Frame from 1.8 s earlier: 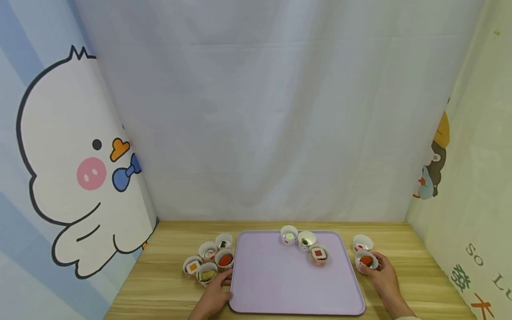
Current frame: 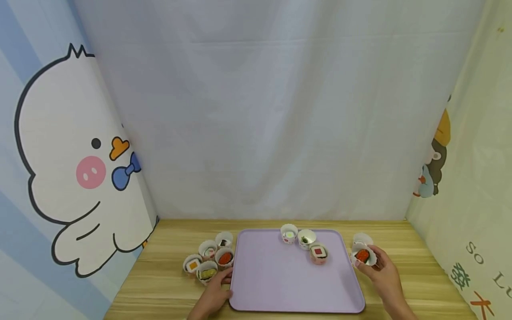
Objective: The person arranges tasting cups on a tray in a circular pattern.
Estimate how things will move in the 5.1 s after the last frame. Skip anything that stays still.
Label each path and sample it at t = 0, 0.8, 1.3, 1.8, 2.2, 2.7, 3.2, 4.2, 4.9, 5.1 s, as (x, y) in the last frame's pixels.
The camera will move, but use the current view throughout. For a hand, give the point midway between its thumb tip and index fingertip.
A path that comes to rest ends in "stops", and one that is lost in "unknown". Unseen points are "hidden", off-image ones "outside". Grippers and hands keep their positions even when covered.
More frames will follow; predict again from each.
white cup with orange-red roe sushi: (363, 257) (341, 264) (332, 267) (324, 269) (322, 269) stops
right hand: (352, 248) (332, 255) (323, 259) (316, 261) (315, 261) (313, 261) (315, 263) (325, 251) (337, 240) (341, 235)

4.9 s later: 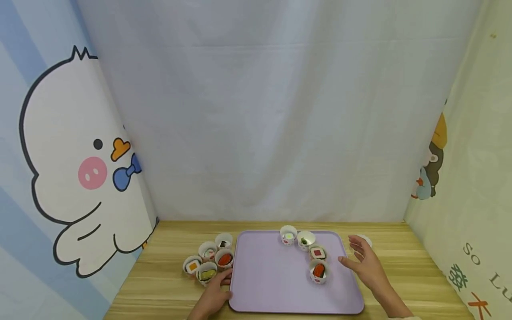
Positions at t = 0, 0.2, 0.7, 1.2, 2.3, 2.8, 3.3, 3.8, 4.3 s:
right hand: (336, 241) (341, 237) (352, 228) (359, 224) (357, 231) (352, 237) (353, 238) (355, 237) (359, 234)

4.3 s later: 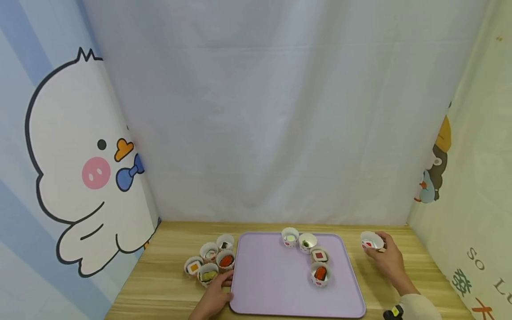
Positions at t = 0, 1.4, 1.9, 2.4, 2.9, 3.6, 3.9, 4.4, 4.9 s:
white cup with small red-centered sushi: (372, 242) (354, 261) (340, 273) (331, 282) (323, 291) (319, 297) (317, 296) (313, 292) (312, 290)
right hand: (362, 237) (343, 254) (331, 265) (321, 274) (313, 283) (309, 288) (309, 288) (312, 285) (314, 281)

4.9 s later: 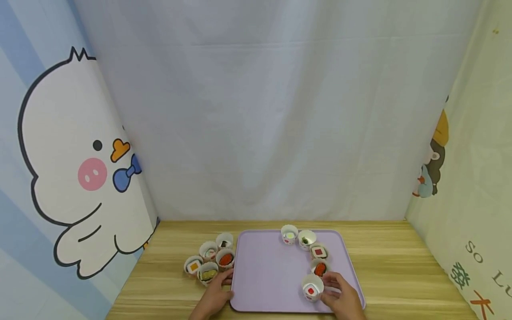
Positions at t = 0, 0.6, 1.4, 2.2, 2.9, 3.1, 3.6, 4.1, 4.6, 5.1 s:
left hand: (232, 275) (232, 275) (232, 275) (232, 275) (233, 275) (233, 276) (236, 269) (216, 258) (194, 251) (184, 254)
right hand: (313, 278) (331, 264) (347, 266) stops

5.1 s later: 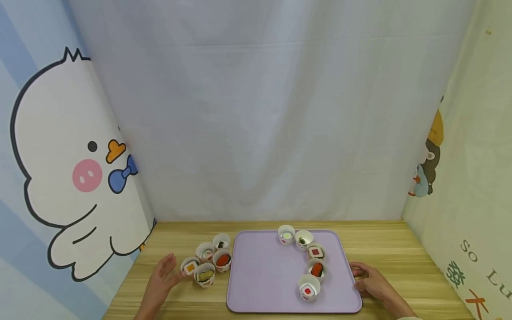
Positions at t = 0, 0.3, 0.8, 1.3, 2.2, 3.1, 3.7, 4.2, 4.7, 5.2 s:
cup with square yellow-centered sushi: (190, 267) (190, 267) (190, 267) (190, 267) (180, 265) (190, 252) (220, 252) (243, 259) (264, 272) (276, 281)
left hand: (180, 255) (183, 259) (186, 262) (192, 260) (186, 256) (195, 241) (223, 243) (245, 249) (266, 263) (277, 272)

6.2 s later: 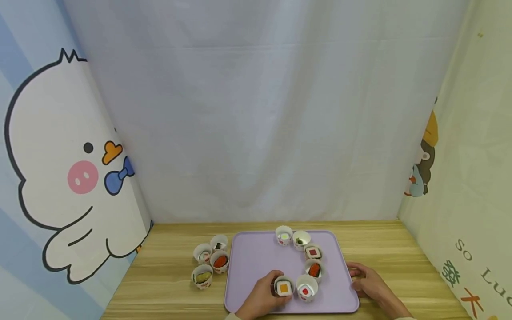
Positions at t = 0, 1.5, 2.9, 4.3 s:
left hand: (283, 280) (257, 263) (205, 257) (201, 267)

